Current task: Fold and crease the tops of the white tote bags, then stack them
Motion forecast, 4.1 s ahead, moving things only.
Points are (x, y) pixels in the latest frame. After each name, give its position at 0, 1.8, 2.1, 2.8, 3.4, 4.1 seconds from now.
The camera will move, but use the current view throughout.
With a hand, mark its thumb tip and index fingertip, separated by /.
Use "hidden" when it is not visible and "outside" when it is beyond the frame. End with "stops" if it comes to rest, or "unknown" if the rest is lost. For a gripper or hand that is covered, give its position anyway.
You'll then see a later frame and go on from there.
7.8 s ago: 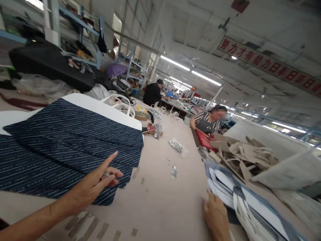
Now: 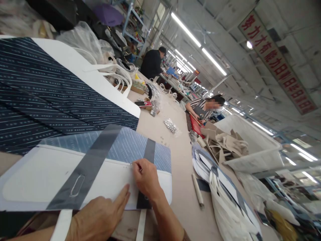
cream cylindrical hand tool: (198, 190) (198, 190) (198, 190) (196, 183) (144, 165) (138, 155)
left hand: (110, 213)/(128, 200) (107, 178)/(117, 177) (108, 176)/(119, 175) (105, 174)/(123, 171) (107, 177)/(124, 172) (108, 180)/(122, 175)
right hand: (136, 167)/(131, 170) (127, 169)/(125, 171) (126, 169)/(126, 167) (194, 181)/(196, 183) (164, 150)/(158, 157) (153, 145)/(146, 153)

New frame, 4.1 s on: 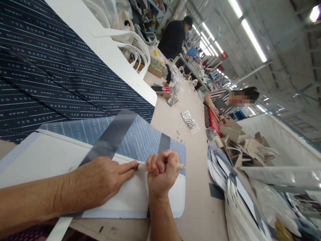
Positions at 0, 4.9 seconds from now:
navy striped tote bag panel with white top: (105, 166) (256, 190)
cream cylindrical hand tool: (160, 167) (228, 210)
left hand: (117, 177)/(133, 172) (109, 171)/(129, 144)
right hand: (176, 149)/(165, 157) (121, 203)/(108, 193)

